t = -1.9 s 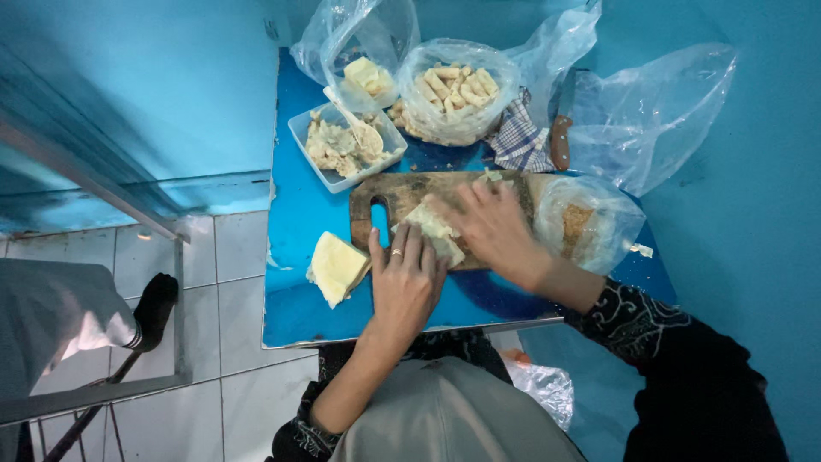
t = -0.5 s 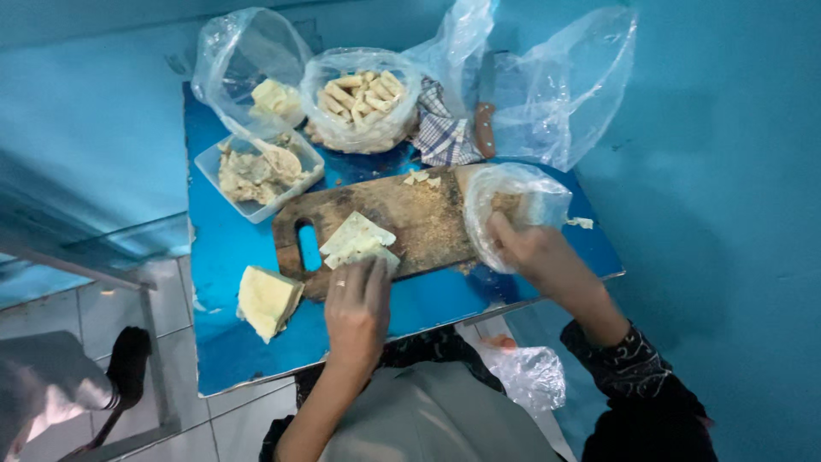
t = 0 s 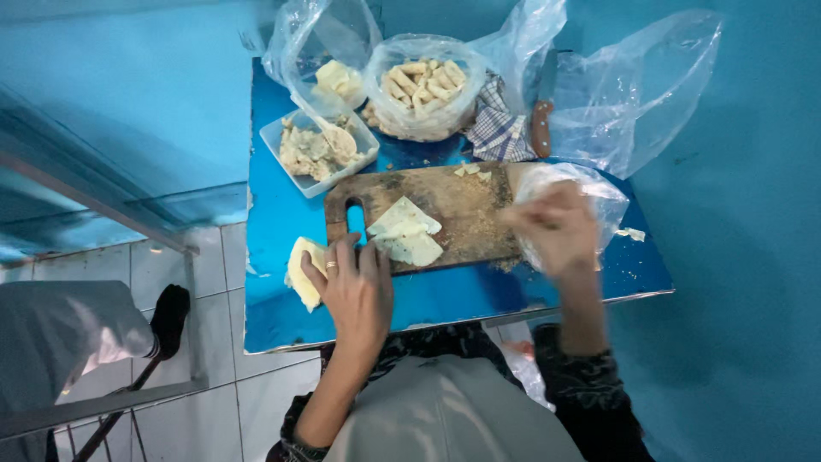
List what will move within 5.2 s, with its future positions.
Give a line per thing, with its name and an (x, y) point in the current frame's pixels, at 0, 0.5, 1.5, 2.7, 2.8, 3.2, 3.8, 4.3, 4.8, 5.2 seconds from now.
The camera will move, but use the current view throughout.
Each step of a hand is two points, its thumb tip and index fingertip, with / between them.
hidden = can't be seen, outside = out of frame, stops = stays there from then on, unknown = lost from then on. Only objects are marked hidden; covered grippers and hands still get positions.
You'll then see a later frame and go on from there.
thin pastry wrapper: (413, 249) (406, 250) (412, 253) (409, 246) (408, 246) (410, 249) (409, 248) (409, 252) (397, 248) (398, 242)
left hand: (384, 253)/(370, 243) (383, 246)/(377, 247) (400, 262)/(399, 245) (396, 246)/(395, 241) (395, 247)/(394, 242) (398, 265)/(398, 256) (400, 262)/(393, 255) (403, 264)/(394, 253) (386, 247)/(376, 230) (368, 251)/(361, 235)
right hand: (505, 220)/(515, 216) (417, 243)/(421, 225) (425, 251)/(428, 242) (422, 254)/(420, 243) (420, 255)/(418, 242) (426, 259)/(427, 251) (424, 262)/(426, 250) (422, 254)/(422, 241) (412, 244)/(414, 230) (415, 250)/(412, 236)

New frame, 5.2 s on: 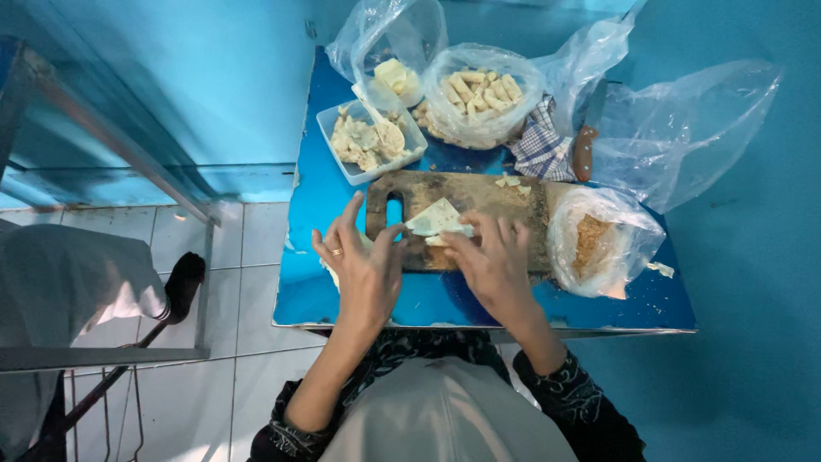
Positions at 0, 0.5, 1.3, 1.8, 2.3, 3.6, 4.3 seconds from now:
knife with wooden handle: (588, 130) (588, 130) (588, 130) (588, 130) (588, 130) (589, 129) (631, 121)
thin pastry wrapper: (435, 240) (441, 256) (450, 242) (458, 214) (453, 244) (436, 244) (441, 245)
left hand: (403, 245)/(400, 228) (433, 268)/(435, 245) (443, 252)/(435, 242) (452, 230)/(447, 203) (439, 254)/(441, 242) (431, 263)/(426, 237) (431, 261)/(438, 244)
right hand: (448, 251)/(448, 237) (454, 262)/(453, 251) (468, 245)/(462, 207) (470, 197)/(455, 175) (483, 250)/(476, 210) (567, 140)/(581, 129) (652, 123)/(648, 104)

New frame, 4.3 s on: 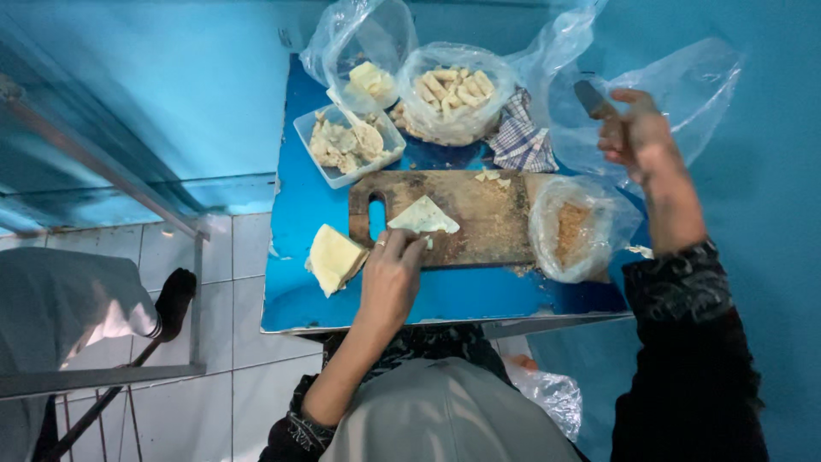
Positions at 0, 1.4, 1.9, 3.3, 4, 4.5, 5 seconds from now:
knife with wooden handle: (602, 110) (470, 293) (483, 305) (625, 259) stops
thin pastry wrapper: (425, 241) (414, 250) (425, 253) (440, 247) (450, 187) hidden hidden
left hand: (416, 258)/(421, 241) (420, 267)/(417, 252) (420, 264)/(419, 252) (419, 236)/(436, 241) (434, 194)/(434, 182) (432, 69)/(435, 49) (390, 231)/(383, 217)
right hand: (622, 110)/(617, 92) (505, 346)/(500, 300) (520, 363)/(507, 324) (604, 285)/(645, 251) (636, 286)/(698, 258) (651, 285)/(706, 262) (463, 230)/(459, 202)

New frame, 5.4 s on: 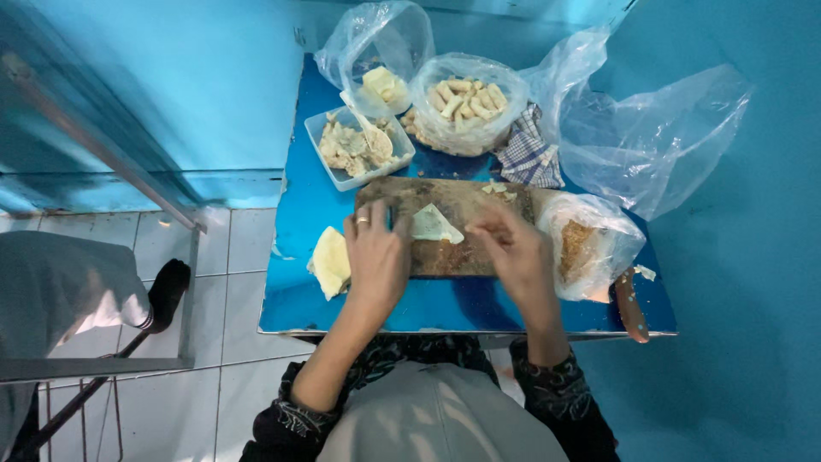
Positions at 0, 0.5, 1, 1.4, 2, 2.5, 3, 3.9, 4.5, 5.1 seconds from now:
left hand: (404, 241)/(406, 218) (416, 262)/(419, 244) (398, 249)/(401, 232) (405, 235)/(393, 229) (397, 228)/(396, 223) (421, 228)/(412, 223) (427, 223)/(428, 211) (425, 238)/(420, 231) (418, 231)/(416, 226) (416, 230)/(417, 211)
right hand: (471, 233)/(476, 209) (487, 216)/(485, 181) (564, 269)/(565, 250) (574, 253)/(595, 234) (440, 234)/(429, 209) (461, 240)/(470, 223) (456, 221)/(460, 214) (441, 227)/(442, 223) (440, 233)/(436, 221) (434, 239)/(438, 224)

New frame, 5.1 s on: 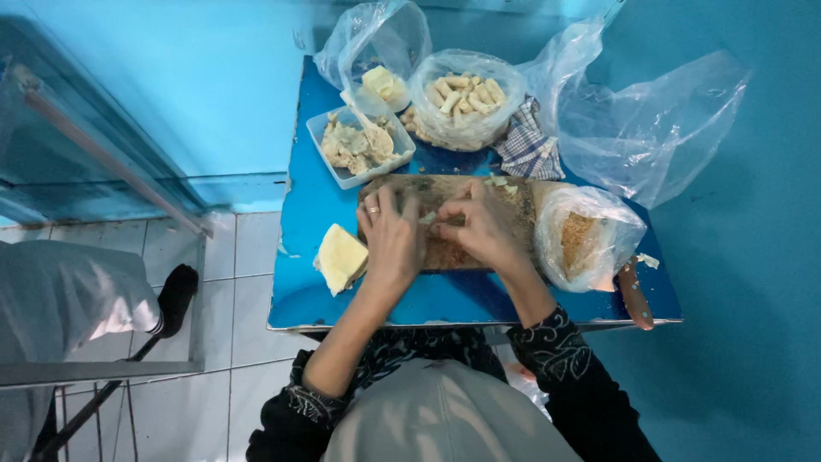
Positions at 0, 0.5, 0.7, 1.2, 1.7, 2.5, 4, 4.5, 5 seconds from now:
thin pastry wrapper: (430, 218) (433, 219) (430, 215) (432, 210) (441, 157) hidden hidden hidden hidden
thick stack of pastry wrappers: (341, 257) (341, 257) (341, 257) (341, 257) (341, 257) (333, 265) (319, 244) stops
thin stack of pastry wrappers: hidden hidden hidden hidden hidden (337, 246) (412, 264) (419, 261) (412, 256)
left hand: (419, 226)/(420, 207) (420, 235)/(417, 222) (411, 227)/(414, 190) (332, 250)/(312, 222) (324, 254)/(312, 230) (332, 270)/(323, 257) (338, 251)/(325, 231) (401, 257)/(407, 243) (389, 252)/(409, 254)
right hand: (437, 235)/(441, 220) (442, 233)/(438, 221) (442, 224)/(442, 209) (440, 183)/(446, 175) (449, 163)/(451, 148) (346, 267)/(350, 252) (428, 250)/(426, 223) (430, 247)/(433, 215) (423, 253)/(420, 240)

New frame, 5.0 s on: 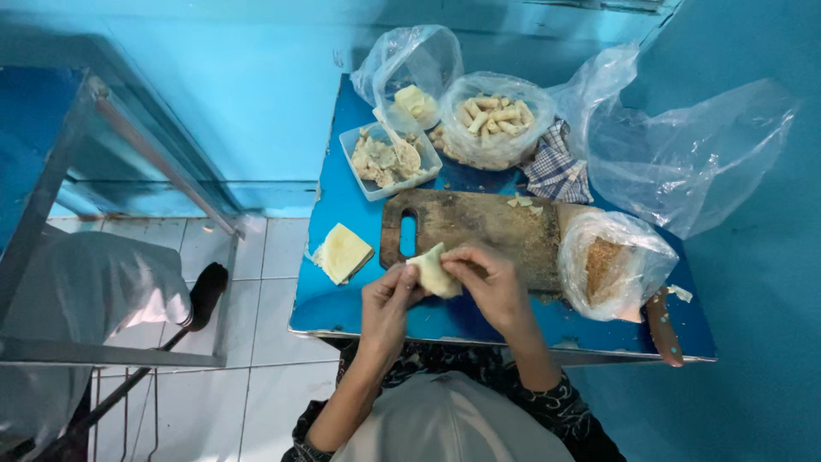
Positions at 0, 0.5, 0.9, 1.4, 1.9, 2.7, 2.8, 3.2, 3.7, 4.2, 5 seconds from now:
thin stack of pastry wrappers: (434, 271) (442, 277) (444, 274) (443, 281) (414, 281) (426, 275) (431, 274) (432, 280) (432, 283) (424, 287) (375, 282)
thin pastry wrapper: hidden hidden hidden hidden (496, 240) (448, 243) stops
left hand: (411, 266)/(431, 268) (432, 286)/(423, 253) (447, 293)/(433, 250) (436, 282)/(433, 265) (396, 276)/(393, 267) (417, 280)/(412, 272) (418, 281)/(416, 274) (434, 289)/(423, 279) (429, 295)/(424, 285) (416, 283)/(409, 278) (445, 276)/(446, 253)
right hand: (444, 268)/(442, 256) (467, 280)/(459, 260) (463, 285)/(467, 277) (460, 288)/(461, 279) (524, 237)/(516, 222) (436, 301)/(441, 282) (443, 283)/(443, 275) (446, 301)/(448, 295) (448, 303)/(446, 285) (484, 263)/(480, 258) (473, 261)/(468, 244)

